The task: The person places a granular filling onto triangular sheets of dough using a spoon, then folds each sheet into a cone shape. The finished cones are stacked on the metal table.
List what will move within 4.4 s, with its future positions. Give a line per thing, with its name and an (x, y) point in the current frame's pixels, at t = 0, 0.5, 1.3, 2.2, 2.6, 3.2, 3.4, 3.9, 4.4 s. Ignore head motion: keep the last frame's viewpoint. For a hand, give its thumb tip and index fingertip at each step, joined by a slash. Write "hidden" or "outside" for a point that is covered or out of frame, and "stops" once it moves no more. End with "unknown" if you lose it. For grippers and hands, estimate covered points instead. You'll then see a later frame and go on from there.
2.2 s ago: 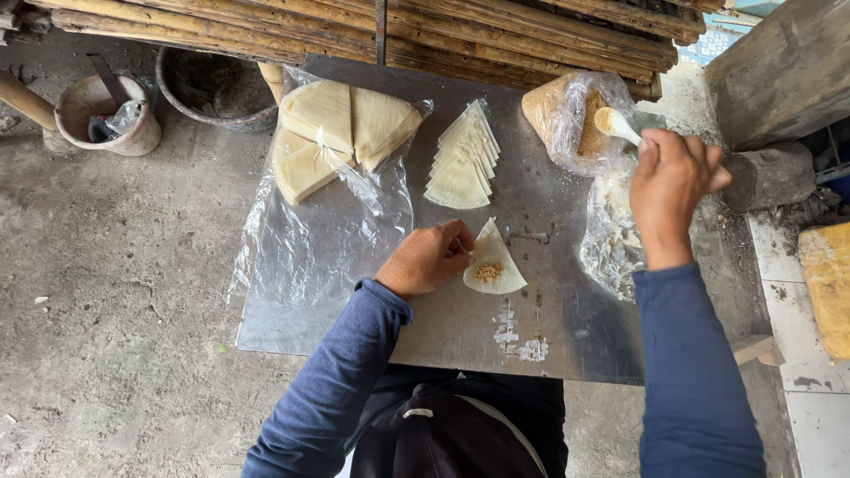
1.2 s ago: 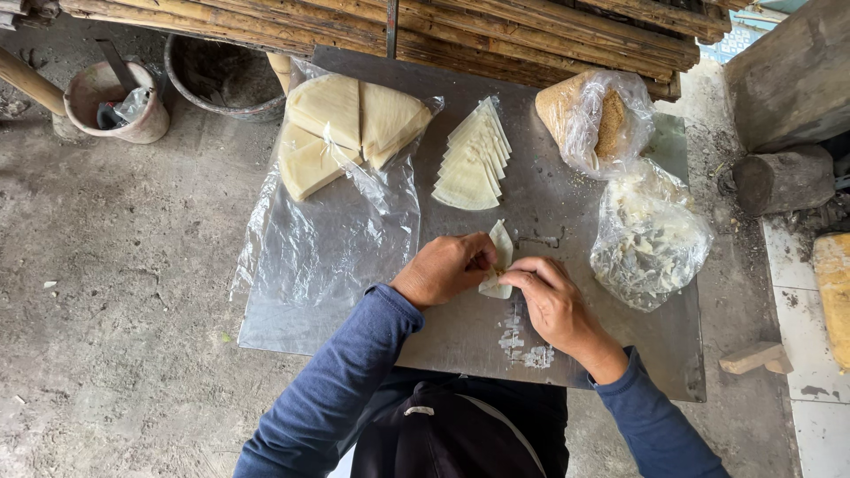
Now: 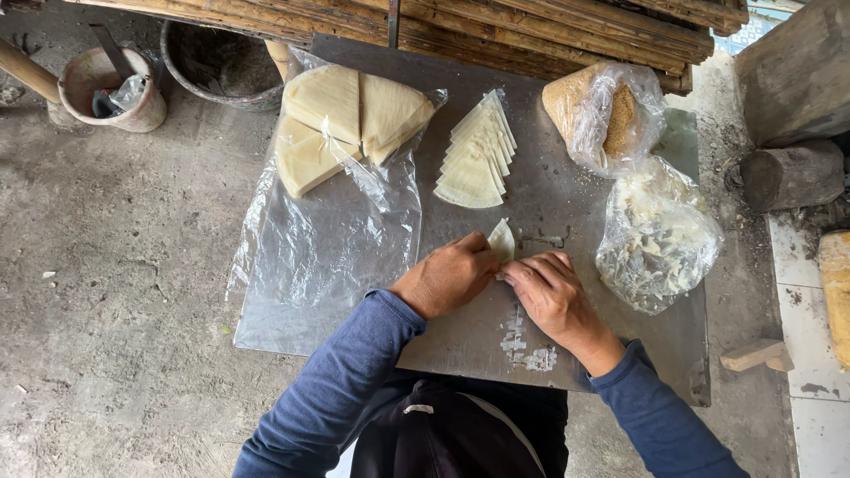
triangular dough sheet: (501, 250) (503, 247) (504, 244) (502, 237) (499, 236) (502, 232) (501, 234) (498, 259) (488, 276)
left hand: (492, 277)/(498, 265) (494, 262)/(489, 248) (489, 262)/(484, 252) (488, 249)/(483, 239) (488, 246)/(481, 237) (494, 244)/(488, 233) (488, 241)/(486, 232) (477, 255)/(487, 238) (471, 228)/(468, 213)
right hand: (509, 278)/(508, 266) (504, 280)/(504, 268) (504, 272)/(505, 262) (504, 260)/(505, 251) (503, 254)/(505, 246) (507, 250)/(509, 233) (508, 251)/(509, 238) (492, 288)/(512, 248) (468, 325)/(501, 266)

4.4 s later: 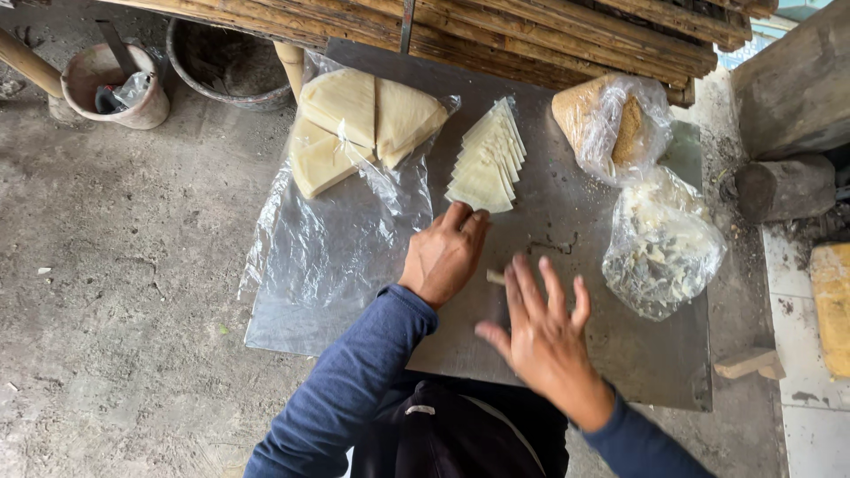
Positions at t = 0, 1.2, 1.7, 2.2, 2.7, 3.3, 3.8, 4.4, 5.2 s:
white plastic spoon: hidden hidden hidden hidden hidden hidden hidden (633, 137) (658, 167)
triangular dough sheet: hidden hidden hidden (493, 186) (551, 170) (513, 249) stops
left hand: (485, 230)/(481, 215) (469, 186)/(462, 178) (477, 192)/(470, 186) (479, 194)/(469, 183) (484, 201)/(477, 195) (503, 255)/(488, 230) (493, 262)/(488, 244) stops
right hand: (479, 326)/(513, 268) (495, 387)/(494, 375) (496, 442)/(487, 422) (481, 224)/(497, 200) (556, 159)/(558, 156) (509, 274)/(518, 253) (603, 166)/(610, 164) (642, 165)/(650, 152) (679, 189)/(673, 179)

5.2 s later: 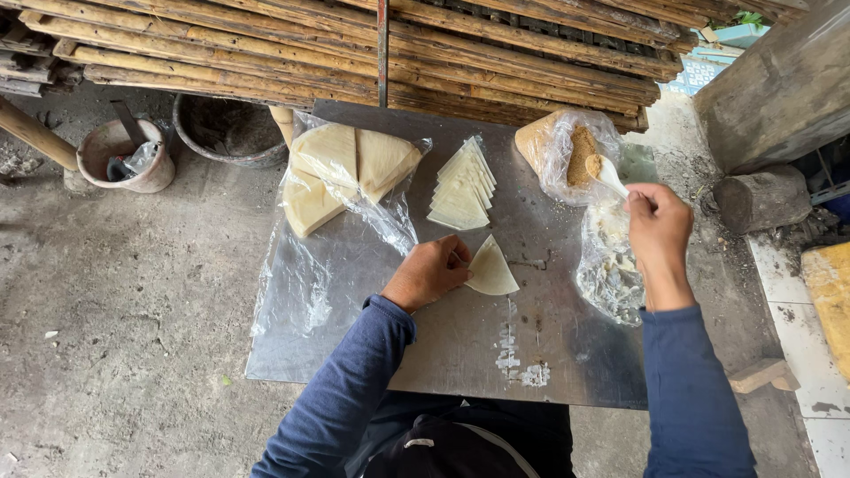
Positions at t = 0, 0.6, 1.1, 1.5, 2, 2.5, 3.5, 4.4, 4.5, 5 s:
white plastic spoon: (612, 181) (503, 272) (503, 276) (516, 269) (585, 175) hidden hidden hidden hidden hidden
left hand: (468, 274)/(463, 261) (466, 274)/(459, 260) (460, 272)/(459, 259) (463, 274)/(460, 260) (469, 260)/(466, 252) (470, 269)/(471, 255) (477, 270)/(475, 260) (481, 291)/(484, 274) (481, 298)/(484, 275) (484, 284)/(485, 272)
right hand: (633, 198)/(627, 190) (533, 290)/(528, 276) (533, 299)/(523, 281) (545, 290)/(544, 275) (603, 189)/(604, 177) (513, 291)/(510, 281) (495, 285)/(494, 262) (496, 296)/(494, 279) (495, 291)/(492, 276) (500, 285)/(496, 276)

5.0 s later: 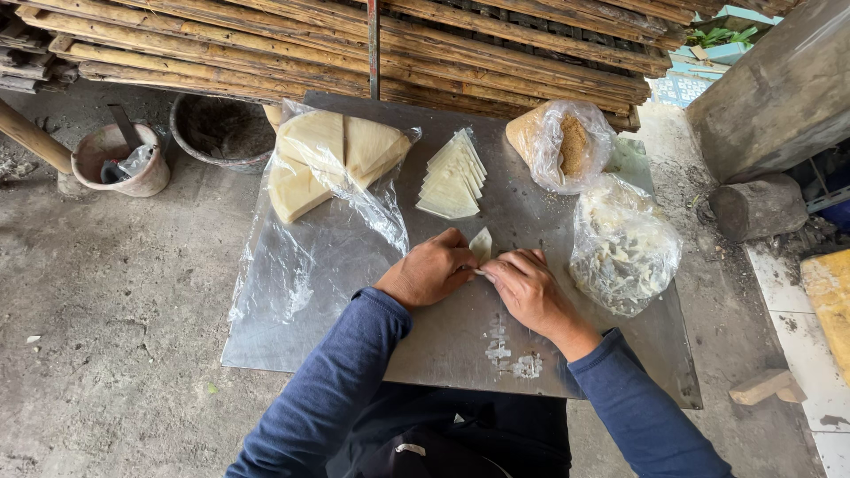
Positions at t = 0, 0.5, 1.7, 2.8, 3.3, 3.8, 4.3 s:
left hand: (474, 276)/(475, 265) (473, 264)/(472, 257) (472, 270)/(466, 261) (472, 258)/(467, 253) (470, 257)/(463, 250) (470, 253)/(467, 246) (471, 251)/(468, 237)
right hand: (490, 277)/(485, 268) (488, 269)/(489, 265) (479, 277)/(483, 271) (483, 270)/(481, 259) (483, 265)/(483, 257) (487, 262)/(487, 251) (485, 260)/(483, 245)

